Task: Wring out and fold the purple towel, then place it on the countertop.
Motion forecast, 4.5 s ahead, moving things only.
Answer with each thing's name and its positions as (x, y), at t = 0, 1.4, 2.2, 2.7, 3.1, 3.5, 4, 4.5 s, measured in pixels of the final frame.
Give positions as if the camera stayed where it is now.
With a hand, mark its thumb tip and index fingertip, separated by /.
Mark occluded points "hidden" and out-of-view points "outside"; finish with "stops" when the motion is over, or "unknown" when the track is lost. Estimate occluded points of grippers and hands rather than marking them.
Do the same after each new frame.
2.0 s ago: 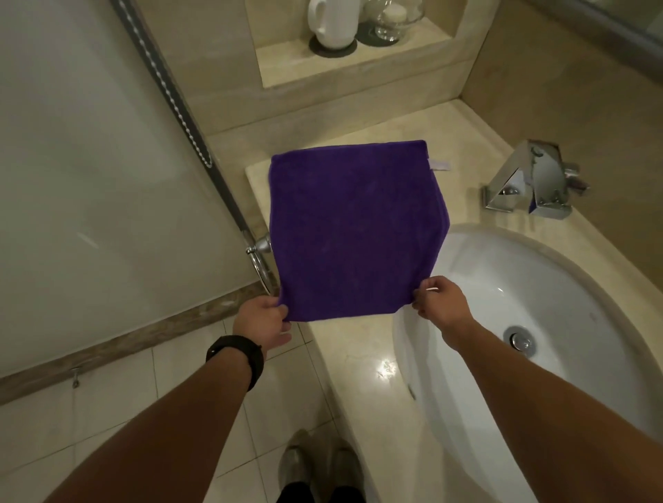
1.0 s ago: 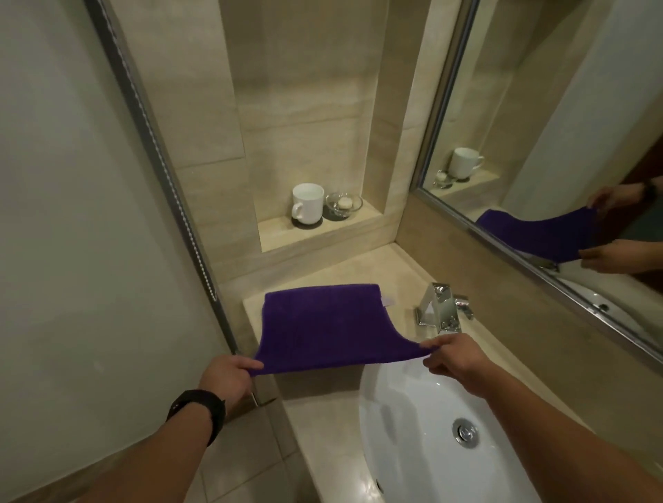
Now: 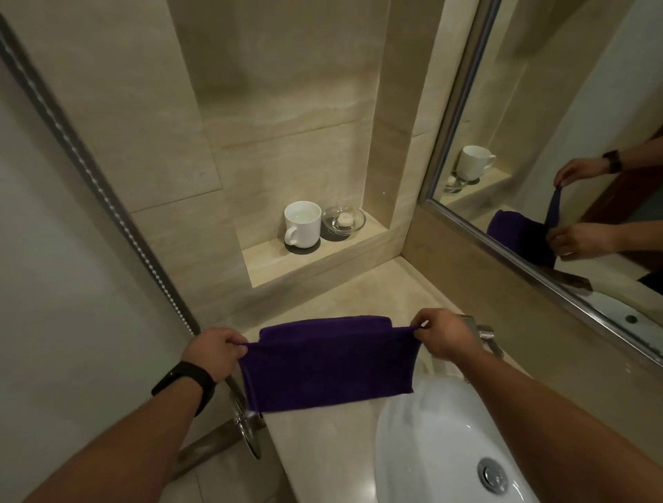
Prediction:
purple towel: (329, 365) (329, 359) (331, 361) (321, 367) (309, 381) (310, 396) stops
left hand: (243, 347)/(250, 348) (324, 352)/(317, 330) (299, 358)/(281, 333) (288, 371)/(276, 347) (267, 406)/(266, 379) (250, 417)/(244, 413) (255, 413)/(249, 415) (254, 421)/(256, 418)
right hand: (419, 331)/(412, 332) (334, 348)/(335, 334) (340, 385)/(331, 358) (299, 381)/(307, 360) (284, 412)/(314, 388) (287, 450)/(322, 453) (289, 475)/(301, 489) (285, 475)/(293, 489)

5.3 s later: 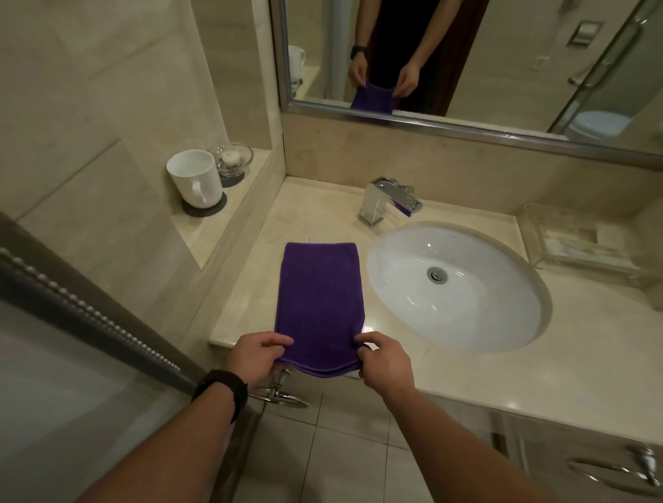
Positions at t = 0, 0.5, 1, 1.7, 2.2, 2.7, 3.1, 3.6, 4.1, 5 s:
purple towel: (320, 308) (323, 278) (319, 270) (320, 275) (319, 279) (320, 274) (320, 274) (319, 270) (318, 257) (481, 201)
left hand: (275, 350)/(290, 343) (284, 305)/(284, 296) (280, 248)/(285, 248) (287, 244)/(290, 243) (299, 251)/(302, 243) (299, 251)/(300, 243) (309, 256)/(299, 258) (314, 237)/(304, 243) (307, 233)/(304, 232) (453, 179)/(458, 176)
right hand: (365, 351)/(350, 341) (363, 300)/(358, 302) (357, 243)/(356, 248) (350, 242)/(345, 244) (341, 254)/(344, 251) (338, 255)/(340, 252) (334, 251)/(340, 250) (345, 242)/(345, 248) (351, 244)/(352, 245) (537, 197)/(519, 194)

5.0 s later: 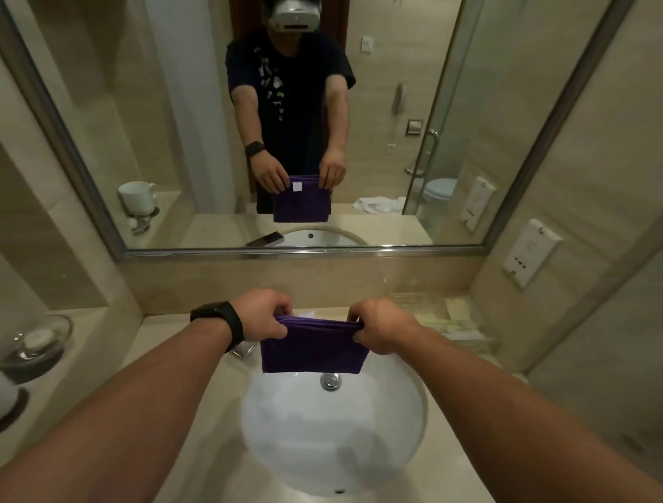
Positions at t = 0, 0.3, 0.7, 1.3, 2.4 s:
purple towel: (314, 345) (397, 347) (450, 322) (449, 280) (439, 317)
left hand: (282, 330)/(288, 324) (369, 327)/(371, 321) (428, 304)/(431, 300) (430, 267)/(430, 263) (445, 318)/(431, 302)
right hand: (361, 331)/(349, 327) (442, 328)/(428, 325) (493, 319)/(482, 315) (485, 275)/(474, 270) (450, 317)/(444, 306)

